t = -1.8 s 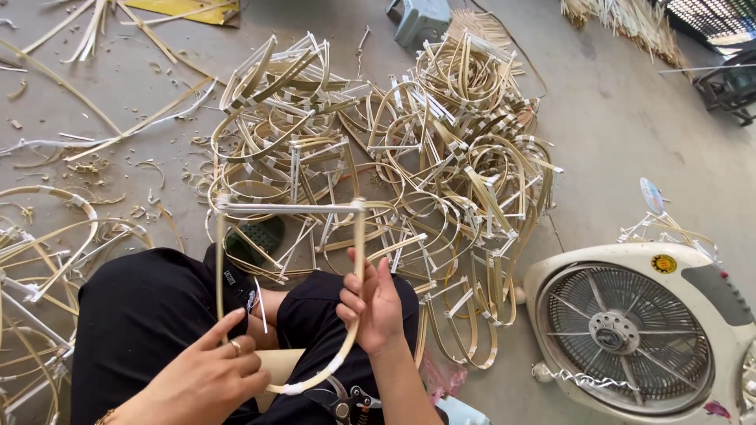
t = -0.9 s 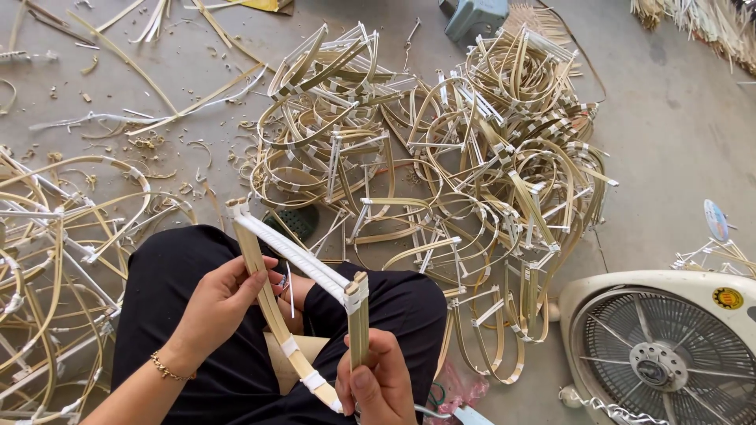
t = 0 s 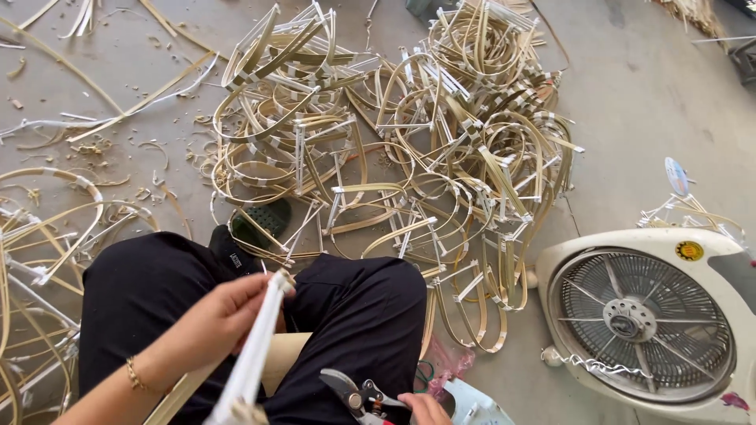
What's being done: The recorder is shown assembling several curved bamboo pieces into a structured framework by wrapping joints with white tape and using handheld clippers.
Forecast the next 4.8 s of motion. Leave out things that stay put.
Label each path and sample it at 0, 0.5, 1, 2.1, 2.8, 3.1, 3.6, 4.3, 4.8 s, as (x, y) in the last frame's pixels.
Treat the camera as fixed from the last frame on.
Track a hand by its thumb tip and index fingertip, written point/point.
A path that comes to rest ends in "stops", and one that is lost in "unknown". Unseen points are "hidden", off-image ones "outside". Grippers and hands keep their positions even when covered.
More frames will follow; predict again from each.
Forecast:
U-shaped bamboo frame with white crossbar: (230, 366) (308, 386) (310, 390) (323, 393) (257, 379) (248, 387) (297, 367) (328, 394) (311, 305)
red-handled pruning shears: (369, 401) (405, 376) (374, 380) (367, 381) (351, 290) (324, 299) outside stops
left hand: (272, 297)/(291, 294) (310, 351)/(330, 344) (308, 357)/(327, 348) (332, 353)/(343, 352) (180, 331)/(208, 314) (286, 349)/(298, 346) (319, 295)/(312, 310) outside/(252, 378) (297, 361)/(303, 361)
right hand: (407, 409)/(408, 393) outside/(375, 398) (367, 406)/(361, 409) (367, 421)/(366, 372) (321, 341)/(323, 305) (310, 357)/(310, 315) outside/(394, 407) (375, 344)/(378, 328) (394, 318)/(396, 285)

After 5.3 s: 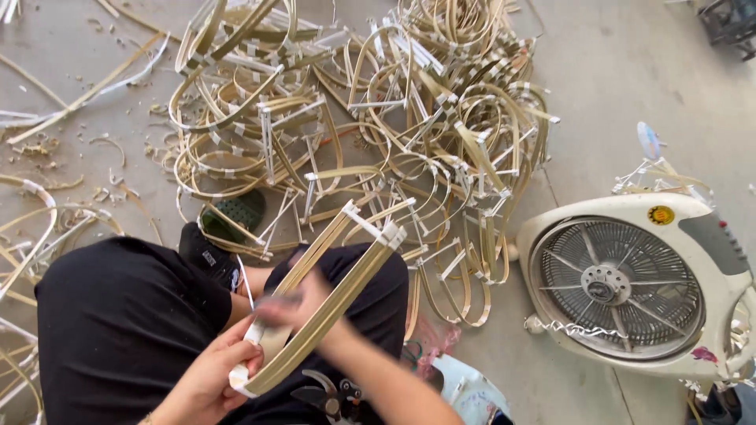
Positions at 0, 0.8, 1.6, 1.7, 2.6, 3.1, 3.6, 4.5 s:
U-shaped bamboo frame with white crossbar: (317, 297) (302, 294) (326, 309) (325, 312) (313, 292) (269, 304) (271, 327) (262, 331)
small grey sanding pad: (279, 307) (322, 237) (280, 310) (282, 306) (296, 277) (297, 294) (280, 274) (365, 266)
left hand: (257, 351)/(270, 316) (253, 352)/(266, 327) (261, 341)/(272, 312) (259, 350)/(271, 313) (261, 341)/(273, 311) (258, 322)/(271, 299) (264, 320)/(278, 300) (253, 313)/(270, 293)
right hand: (293, 272)/(334, 227) (309, 246)/(317, 240) (270, 309)/(275, 292) (284, 290)/(299, 263) (304, 261)/(318, 247) (270, 293)/(273, 277) (276, 275)/(289, 275) (368, 260)/(367, 246)

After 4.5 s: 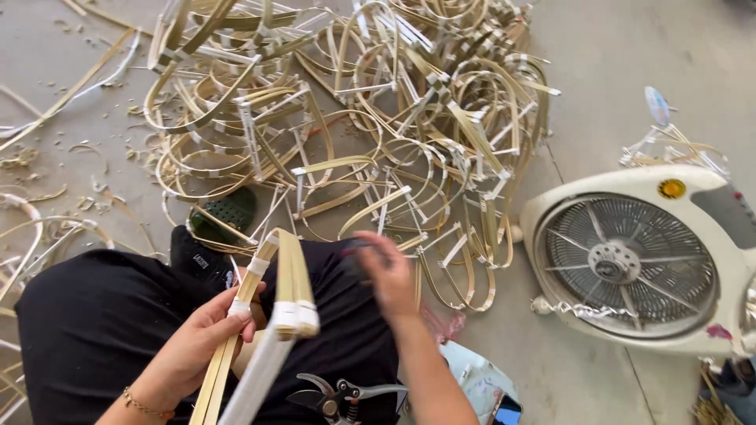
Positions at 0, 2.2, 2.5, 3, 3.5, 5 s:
U-shaped bamboo frame with white crossbar: (374, 209) (417, 208) (366, 215) (278, 273) (288, 284) (227, 320)
right hand: (362, 254)/(361, 239) (419, 201)/(421, 196) (431, 239)/(443, 222) (369, 315)/(367, 265) (376, 253)/(357, 245) (283, 264)/(274, 252)

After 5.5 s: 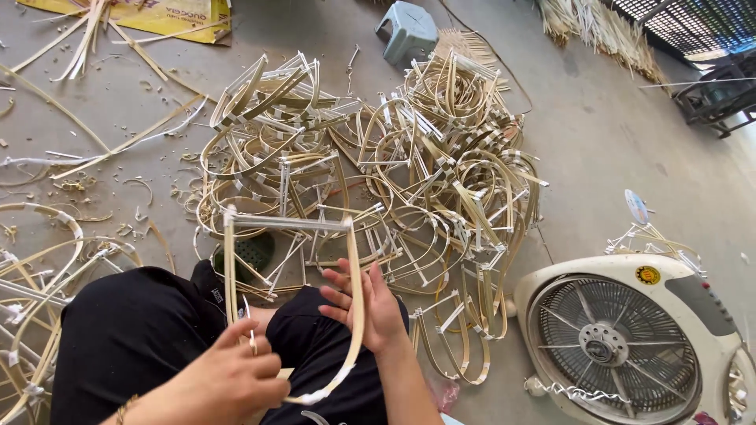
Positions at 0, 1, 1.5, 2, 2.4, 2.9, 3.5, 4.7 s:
U-shaped bamboo frame with white crossbar: (293, 301) (283, 324) (214, 371) (283, 401) (296, 400) (303, 402) (333, 410) (267, 421)
red-handled pruning shears: (317, 419) (317, 419) (317, 419) (350, 390) (387, 357) (383, 372) (387, 370) (344, 353)
left hand: (269, 397)/(270, 393) (227, 278)/(240, 281) (220, 264)/(240, 262) (284, 352)/(303, 341) (298, 362)/(315, 343) (312, 364)/(325, 359) (330, 369)/(337, 368) (272, 373)/(266, 391)
right hand: (378, 259)/(351, 255) (351, 364)/(334, 361) outside/(379, 424) unknown

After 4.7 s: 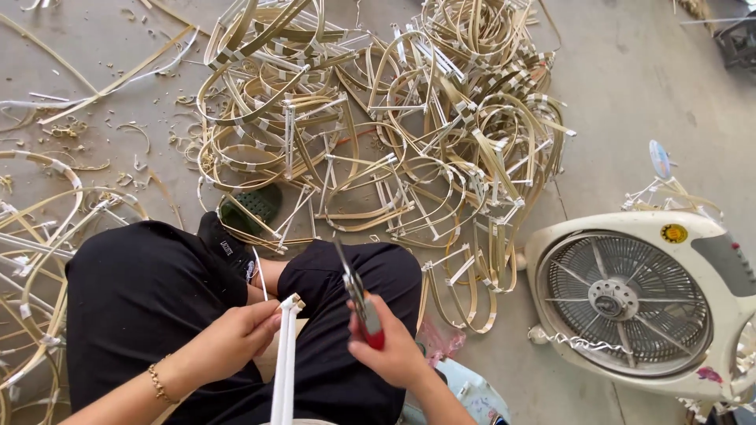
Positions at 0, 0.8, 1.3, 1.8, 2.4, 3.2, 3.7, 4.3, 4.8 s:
U-shaped bamboo frame with white crossbar: (283, 364) (314, 360) (338, 361) (322, 358) (343, 271) (176, 259) hidden hidden hidden
U-shaped bamboo frame with double white crossbar: (433, 290) (433, 290) (433, 290) (433, 290) hidden hidden (409, 303) (441, 244) (262, 253)
red-handled pruning shears: (361, 305) (363, 344) (380, 346) (373, 324) (353, 384) stops
left hand: (286, 321)/(281, 337) (312, 313)/(306, 337) (333, 317)/(325, 340) (324, 306)/(315, 328) (283, 199)/(288, 195) (162, 268)/(173, 255) unknown
right hand: (349, 347)/(350, 304) (371, 402)/(357, 333) (389, 399)/(373, 328) (373, 351)/(376, 328) (368, 343)/(370, 298) (387, 284)/(394, 257) (404, 300)/(412, 294) (498, 273)/(492, 252) (393, 329)/(365, 305)

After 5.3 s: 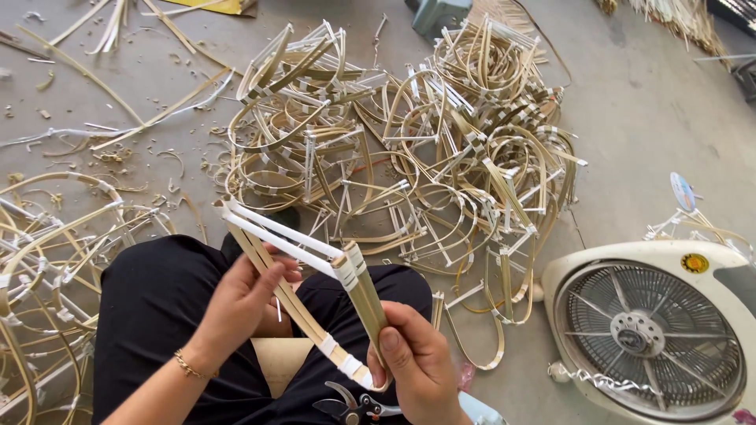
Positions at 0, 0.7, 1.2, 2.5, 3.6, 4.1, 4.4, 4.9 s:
U-shaped bamboo frame with double white crossbar: (310, 289) (314, 305) (327, 327) (311, 324) (357, 294) (329, 307) (334, 309) (307, 220)
small grey sanding pad: hidden hidden hidden (392, 366) (362, 254) (311, 303) (310, 308) (335, 336)
left hand: (278, 268)/(289, 256) (256, 302)/(256, 267) (298, 374)/(294, 301) (271, 356)/(276, 339) (294, 351)/(312, 323) (284, 349)/(302, 336) (287, 348)/(303, 334) (237, 274)/(228, 250)
right hand: (389, 334)/(368, 309) (368, 317)/(367, 296) (365, 317)/(353, 303) (392, 371)/(393, 353) (337, 266)/(358, 241) (320, 279)/(339, 257) (315, 287)/(331, 268) (325, 324)/(311, 308)

